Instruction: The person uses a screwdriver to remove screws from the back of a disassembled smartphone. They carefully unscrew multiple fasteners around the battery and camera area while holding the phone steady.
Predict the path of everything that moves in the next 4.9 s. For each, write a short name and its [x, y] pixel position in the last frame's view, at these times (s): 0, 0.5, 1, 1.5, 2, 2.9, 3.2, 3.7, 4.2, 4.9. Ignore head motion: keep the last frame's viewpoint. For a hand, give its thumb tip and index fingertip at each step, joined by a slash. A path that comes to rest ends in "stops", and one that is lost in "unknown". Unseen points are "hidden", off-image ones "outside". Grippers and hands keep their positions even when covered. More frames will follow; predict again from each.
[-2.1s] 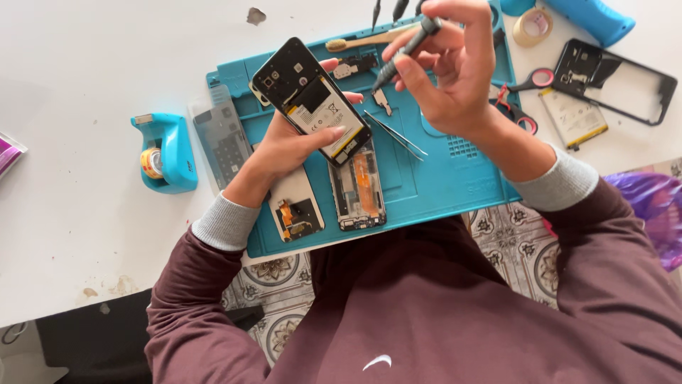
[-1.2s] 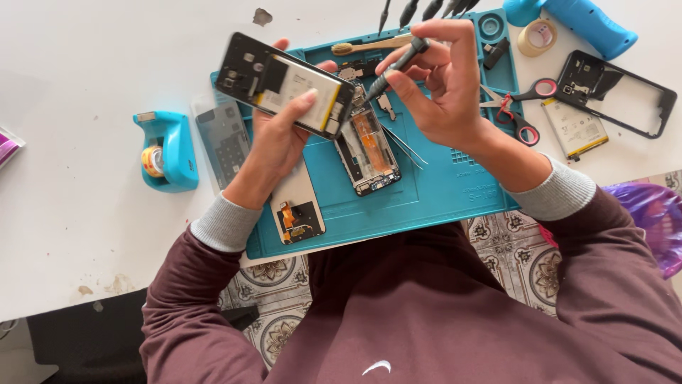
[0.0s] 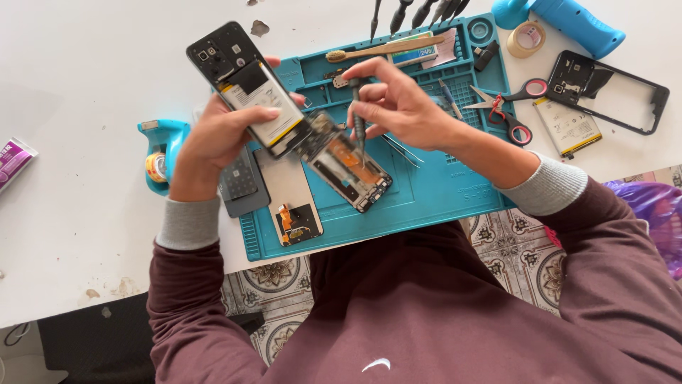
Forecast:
black smartphone with exposed battery: [249, 90] [275, 95] [281, 100] [283, 101] [283, 101] [272, 94] [273, 96] [273, 97] [275, 100] [276, 102]
gray precision screwdriver: [359, 122] [368, 85] [365, 82] [363, 87] [363, 87] [350, 123] [350, 129] [354, 130] [347, 103] [342, 107]
phone chassis with orange flex cable: [341, 162] [330, 181] stops
left hand: [274, 111]/[276, 63] [298, 112]/[290, 63] [311, 120]/[295, 66] [313, 121]/[299, 67] [312, 121]/[299, 69] [305, 115]/[289, 67] [303, 116]/[290, 71] stops
right hand: [356, 109]/[343, 80] [370, 79]/[380, 46] [367, 77]/[384, 47] [364, 82]/[379, 54] [363, 85]/[379, 58] [343, 144]/[355, 118] [343, 141]/[357, 123] [346, 143]/[352, 123] [345, 120]/[358, 80] [341, 128]/[346, 90]

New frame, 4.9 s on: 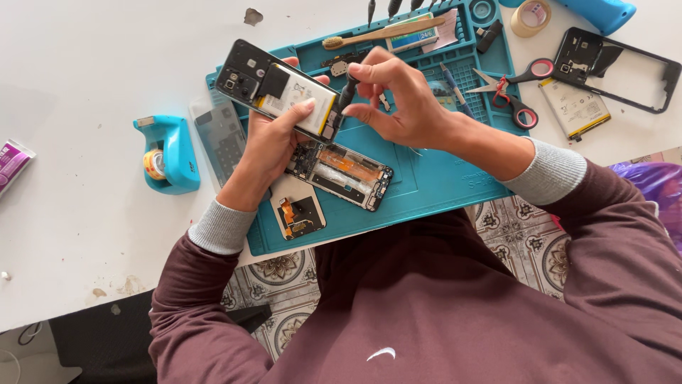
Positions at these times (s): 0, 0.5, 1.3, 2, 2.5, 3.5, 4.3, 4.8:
black smartphone with exposed battery: [279, 91] [279, 90] [259, 79] [275, 85] [271, 84] [259, 80] [261, 82] [251, 82]
gray precision screwdriver: [347, 93] [347, 94] [344, 77] [350, 85] [350, 78] [352, 75] [351, 78] [348, 73]
left hand: [310, 104]/[295, 59] [303, 98]/[289, 58] [289, 87]/[270, 45] [305, 96]/[287, 54] [294, 88]/[278, 50] [287, 85]/[267, 47] [287, 86]/[267, 50] [275, 82]/[254, 50]
right hand: [347, 115]/[351, 75] [354, 105]/[363, 74] [360, 101]/[366, 66] [355, 94]/[369, 67] [357, 87]/[373, 64] [360, 81]/[378, 56] [354, 86]/[376, 63] [353, 79]/[369, 61]

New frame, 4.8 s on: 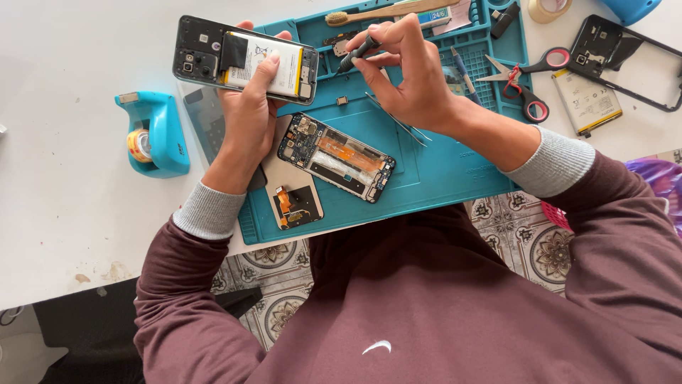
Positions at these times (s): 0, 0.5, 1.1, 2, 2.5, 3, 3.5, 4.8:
black smartphone with exposed battery: [246, 60] [249, 62] [251, 61] [293, 91] stops
gray precision screwdriver: [355, 55] [352, 58] [354, 58] [376, 46] [374, 46] [378, 46] [379, 46] [380, 51]
left hand: [272, 62]/[250, 24] [276, 64]/[254, 26] [276, 66]/[261, 26] [308, 93]/[328, 69] [304, 90]/[324, 66] stops
right hand: [359, 62]/[378, 43] [356, 64]/[373, 45] [359, 63]/[376, 33] [383, 55]/[418, 23] [383, 52]/[417, 22] [384, 55]/[420, 23] [388, 52]/[424, 23] [386, 61]/[419, 33]

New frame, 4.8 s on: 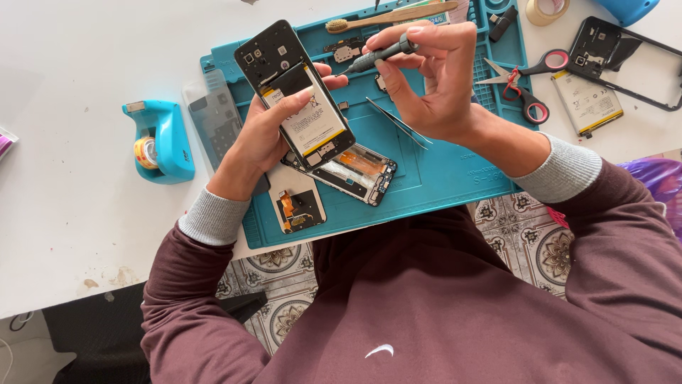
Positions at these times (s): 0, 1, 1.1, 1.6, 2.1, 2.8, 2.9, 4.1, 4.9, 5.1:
black smartphone with exposed battery: [295, 96] [293, 95] [293, 94] [294, 96] [298, 98] [296, 100] [296, 100] [285, 81] [277, 72] [276, 71]
gray precision screwdriver: [376, 58] [374, 55] [374, 55] [374, 57] [377, 62] [374, 63] [374, 63] [362, 78] [349, 101] [347, 102]
left hand: [304, 96]/[324, 68] [306, 95]/[324, 69] [307, 95]/[324, 69] [310, 100]/[325, 72] [312, 101]/[328, 74] [310, 101]/[327, 75] [310, 103]/[327, 76] [316, 114]/[296, 43] [309, 99]/[284, 37] [308, 98]/[283, 36]
right hand: [383, 67]/[413, 40] [381, 64]/[411, 37] [381, 63]/[411, 36] [379, 67]/[411, 38] [381, 72]/[411, 44] [380, 72]/[409, 44] [380, 70]/[409, 44] [370, 85]/[394, 47] [357, 111]/[369, 80] [356, 111]/[367, 81]

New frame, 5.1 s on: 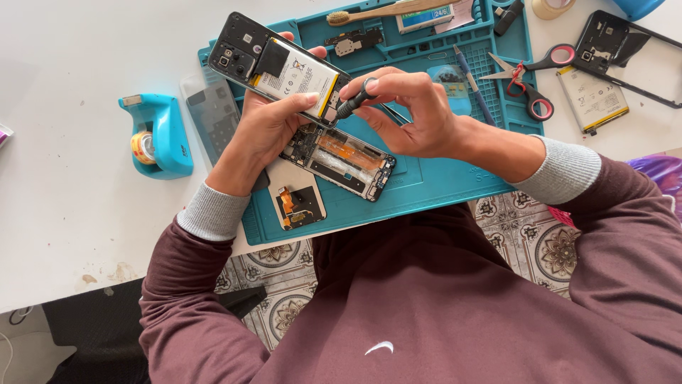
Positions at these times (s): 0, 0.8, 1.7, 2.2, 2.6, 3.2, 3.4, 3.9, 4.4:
black smartphone with exposed battery: [280, 69] [279, 70] [279, 70] [281, 72] [281, 73] [286, 73] [287, 71] [277, 68] [253, 59]
gray precision screwdriver: [353, 103] [347, 114] [348, 112] [349, 113] [348, 115] [353, 110] [356, 112] [384, 76] [364, 57]
left hand: [312, 97]/[288, 33] [311, 96]/[285, 34] [313, 97]/[288, 35] [313, 97]/[288, 36] [312, 96]/[288, 37] [314, 95]/[292, 36] [316, 95]/[294, 35] [302, 89]/[283, 31] [280, 76]/[255, 20]
right hand: [361, 112]/[375, 83] [354, 130]/[360, 105] [352, 132]/[360, 107] [348, 128]/[359, 101] [351, 137]/[362, 106] [349, 130]/[363, 93] [348, 131]/[368, 93] [369, 93]/[396, 67] [362, 71]/[384, 39]

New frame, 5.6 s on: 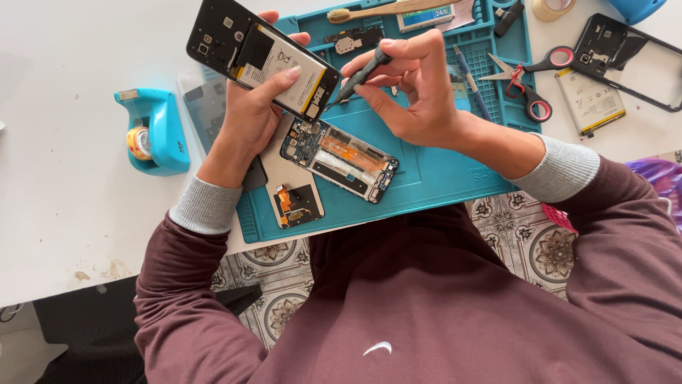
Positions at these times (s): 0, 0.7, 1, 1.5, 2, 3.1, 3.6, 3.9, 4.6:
black smartphone with exposed battery: [263, 58] [264, 49] [277, 44] [301, 54] [297, 57] [284, 65] [283, 69] [284, 71] [291, 69]
gray precision screwdriver: [357, 79] [376, 42] [379, 41] [374, 49] [376, 57] [369, 82] [371, 92] [372, 95] [365, 99]
left hand: [294, 76]/[272, 17] [285, 69]/[279, 46] [300, 76]/[260, 28] [335, 131]/[298, 25] [340, 134]/[313, 47] [344, 130]/[326, 91] [349, 141]/[327, 99] [351, 144]/[331, 104] [351, 144]/[333, 106]
right hand: [365, 89]/[387, 51] [384, 44]/outside [388, 40]/outside [387, 49]/outside [386, 60]/outside [377, 85]/[394, 36] [382, 96]/[398, 45] [381, 96]/[401, 44] [376, 107]/[399, 62]

